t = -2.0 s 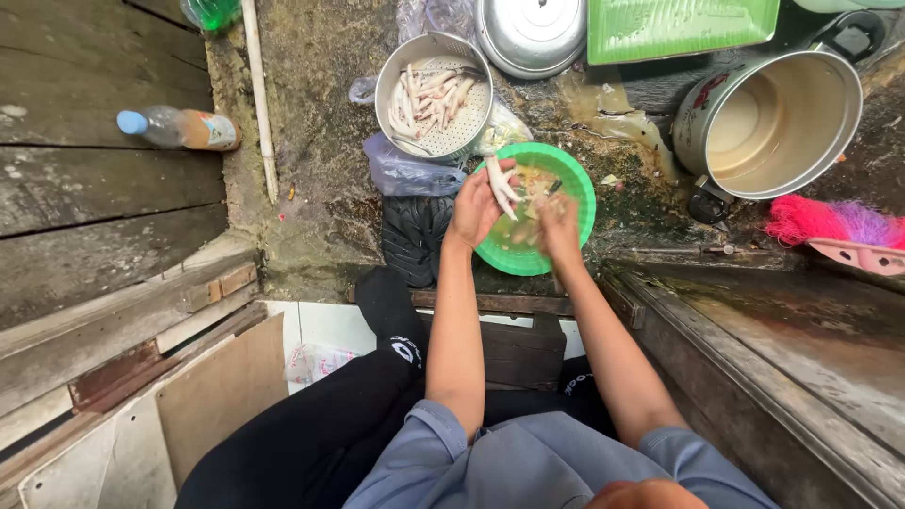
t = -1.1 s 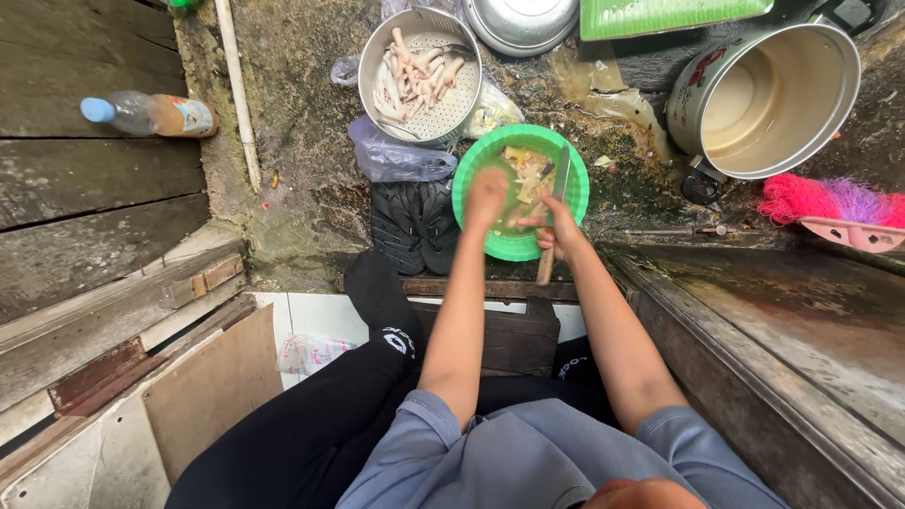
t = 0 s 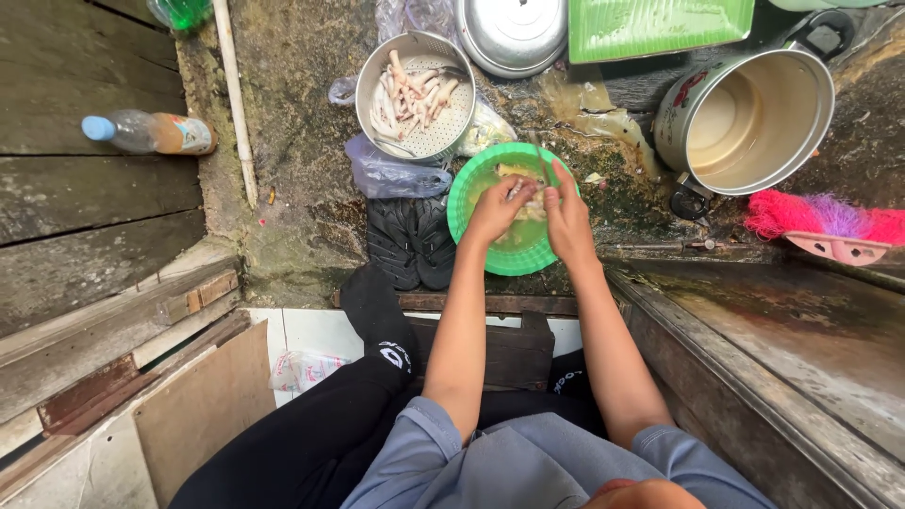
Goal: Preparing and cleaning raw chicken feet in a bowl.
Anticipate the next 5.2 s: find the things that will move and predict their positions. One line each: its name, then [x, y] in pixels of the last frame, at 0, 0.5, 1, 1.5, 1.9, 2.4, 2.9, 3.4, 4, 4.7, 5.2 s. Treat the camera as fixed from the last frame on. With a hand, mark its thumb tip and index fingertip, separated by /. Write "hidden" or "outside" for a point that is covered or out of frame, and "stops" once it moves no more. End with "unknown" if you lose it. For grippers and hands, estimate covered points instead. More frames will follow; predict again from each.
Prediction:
knife with wooden handle: [549, 187] [537, 183] [541, 199] [544, 192] [534, 193] [539, 199] [557, 203] [514, 199] [527, 191] [536, 187] [555, 209]
pale pink chicken foot: [523, 194] [527, 186] [533, 198] [532, 209] [522, 202] [524, 201] [534, 203] [511, 199] [518, 199] [527, 203] [540, 216]
left hand: [531, 189]/[533, 184] [530, 185]/[535, 177] [532, 199]/[534, 198] [533, 216]/[536, 211] [525, 201]/[525, 203] [526, 201]/[529, 193] [543, 198]/[544, 193] [512, 199]/[516, 195] [525, 192]/[524, 188] [529, 205]/[529, 204] [537, 206]/[544, 205]
right hand: [549, 187]/[557, 160] [538, 188]/[543, 167] [540, 188]/[546, 193] [546, 187]/[533, 211] [535, 192]/[530, 203] [535, 189]/[536, 197] [563, 173]/[546, 192] [511, 196]/[519, 178] [526, 192]/[535, 188] [536, 184]/[529, 195] [560, 172]/[544, 204]

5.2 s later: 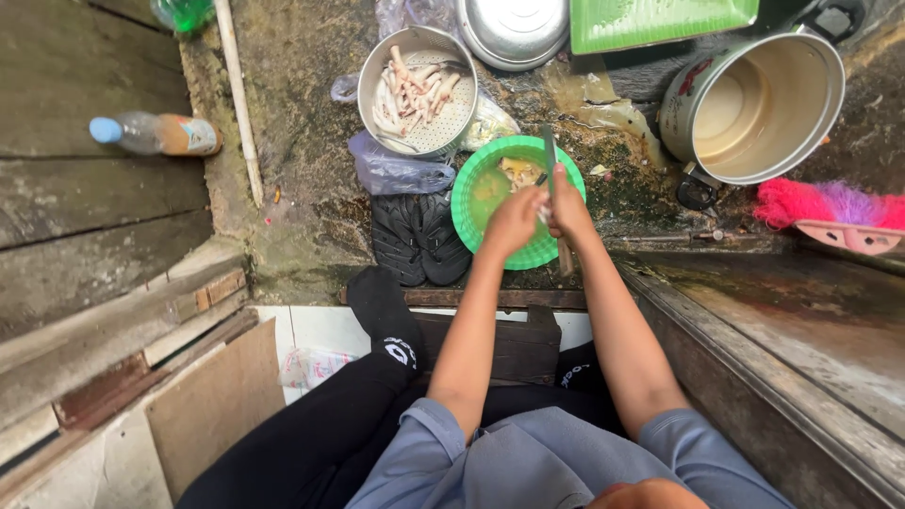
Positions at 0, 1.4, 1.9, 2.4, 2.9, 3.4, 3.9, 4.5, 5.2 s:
knife with wooden handle: [557, 202] [533, 179] [529, 185] [538, 183] [546, 195] [538, 190] [531, 182] [528, 174] [518, 197]
pale pink chicken foot: [542, 209] [526, 190] [523, 192] [530, 190] [534, 195] [528, 179] [525, 182] [524, 181] [503, 177]
left hand: [538, 200]/[545, 198] [534, 188]/[528, 183] [530, 190]/[529, 183] [534, 198]/[534, 194] [536, 209]/[538, 202] [524, 185]/[528, 173] [521, 187]/[526, 179] [522, 191]/[525, 182] [500, 164]/[511, 145]
right hand: [561, 165]/[546, 198] [529, 181]/[546, 181] [526, 190]/[535, 178] [539, 180]/[536, 192] [549, 170]/[537, 198] [532, 179]/[529, 171] [530, 189]/[527, 170] [528, 175]/[520, 172] [512, 201]/[514, 169]

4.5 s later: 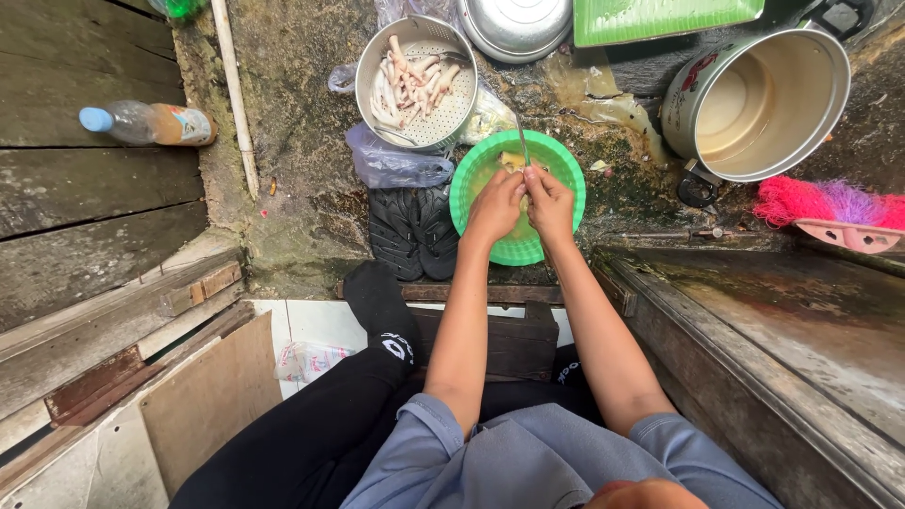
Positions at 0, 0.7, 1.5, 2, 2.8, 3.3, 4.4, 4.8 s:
knife with wooden handle: [529, 170] [519, 193] [524, 182] [519, 178] [520, 186] [532, 179] [522, 206] [515, 196]
pale pink chicken foot: [525, 177] [506, 171] [520, 170] [516, 179] [514, 184] [526, 191] [500, 193] [500, 185]
left hand: [523, 187]/[526, 178] [501, 159]/[513, 140] [520, 175]/[522, 165] [527, 188]/[523, 174] [521, 190]/[520, 181] [529, 205]/[527, 204] [504, 195]/[505, 183] [503, 192]/[501, 183]
right hand: [529, 171]/[521, 168] [513, 197]/[515, 164] [521, 186]/[535, 158] [520, 184]/[525, 155] [521, 181]/[529, 186] [536, 172]/[528, 185] [521, 193]/[502, 177] [512, 193]/[506, 173]

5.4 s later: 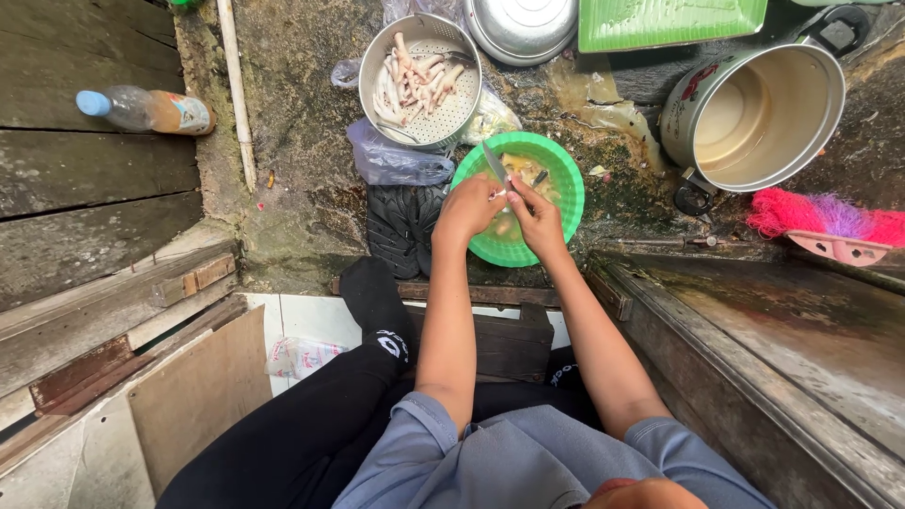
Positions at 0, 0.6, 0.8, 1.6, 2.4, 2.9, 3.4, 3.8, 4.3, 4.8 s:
knife with wooden handle: [513, 192] [541, 224] [550, 247] [544, 235] [553, 234] [556, 232] [567, 213] [565, 200] [585, 188] [554, 176]
pale pink chicken foot: [502, 194] [496, 163] [486, 154] [486, 192] [460, 94] [393, 54] stops
yellow-skinned chicken foot: hidden hidden hidden hidden hidden hidden [531, 176] [536, 166] [545, 162] [520, 144]
left hand: [505, 197]/[499, 194] [488, 170]/[497, 158] [494, 180]/[492, 146] [469, 178]/[474, 163] [472, 127]/[432, 99] [508, 192]/[501, 178] [527, 188]/[523, 188] [531, 184]/[527, 184] [536, 164]/[536, 161] [520, 160]/[515, 144]
right hand: [509, 195]/[511, 177] [522, 214]/[535, 198] [536, 204]/[531, 203] [541, 204]/[534, 216] [542, 220]/[539, 212] [542, 222]/[547, 208] [544, 202]/[555, 187] [535, 194]/[546, 179] [548, 187]/[564, 170] [550, 181]/[572, 144]

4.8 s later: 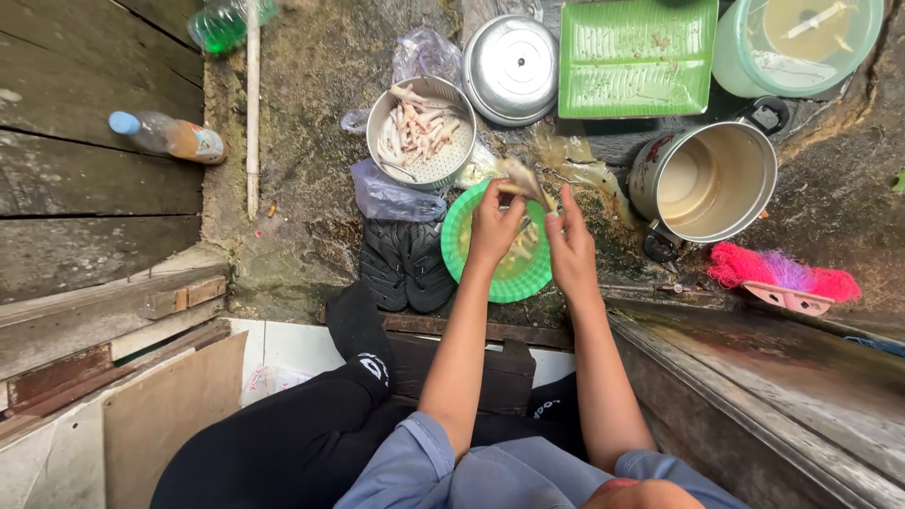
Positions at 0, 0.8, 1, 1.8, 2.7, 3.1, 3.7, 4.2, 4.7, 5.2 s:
knife with wooden handle: [553, 212] [547, 206] [557, 211] [559, 229] [562, 235] [571, 231] [552, 242] [541, 222] [542, 217] [559, 229]
yellow-skinned chicken foot: [523, 182] [526, 190] [532, 188] [526, 196] [525, 203] [531, 206] [514, 195] [526, 194] [512, 197] [521, 186]
left hand: [522, 197]/[517, 184] [533, 198]/[543, 182] [537, 199]/[545, 184] [544, 204]/[521, 172] [522, 198]/[504, 168] [518, 218]/[506, 166] [503, 193]/[483, 164] [516, 182]/[504, 172] [521, 189]/[508, 167] [521, 177]/[497, 167]
right hand: [549, 216]/[569, 185] [547, 220]/[557, 193] [559, 215]/[558, 192] [573, 211]/[557, 202] [575, 213]/[559, 221] [589, 209]/[570, 218] [553, 219]/[551, 228] [535, 230]/[568, 183] [540, 222]/[546, 199] [576, 209]/[556, 220]

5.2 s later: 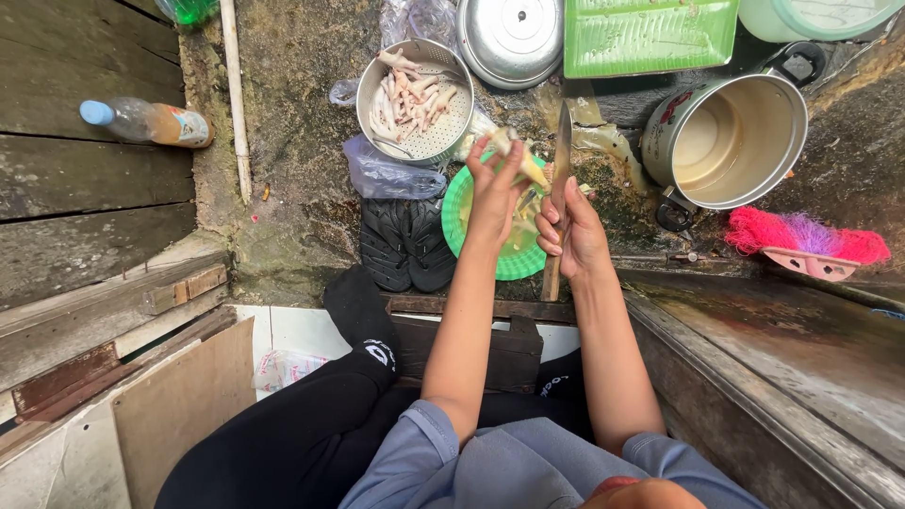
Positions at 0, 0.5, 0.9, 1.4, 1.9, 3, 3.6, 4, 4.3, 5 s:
knife with wooden handle: [559, 201] [572, 202] [569, 203] [590, 192] [546, 210] [559, 198] [546, 174] [566, 198] [554, 212] [536, 194]
yellow-skinned chicken foot: [516, 156] [529, 156] [519, 160] [480, 155] [493, 156] [515, 160] [516, 162] [509, 161] [492, 150] [537, 153]
left hand: [515, 146]/[490, 135] [531, 162]/[512, 125] [536, 175]/[505, 126] [494, 164]/[462, 119] [514, 163]/[471, 124] [526, 171]/[488, 136] [530, 174]/[496, 135] [521, 173]/[483, 129] [502, 163]/[464, 123] [538, 195]/[513, 128]
right hand: [577, 178]/[555, 191] [595, 178]/[567, 167] [591, 182]/[559, 186] [617, 174]/[587, 177] [550, 187]/[534, 174] [571, 178]/[555, 179] [548, 186]/[552, 163] [583, 177]/[565, 182] [558, 191]/[542, 196] [533, 204]/[551, 152]

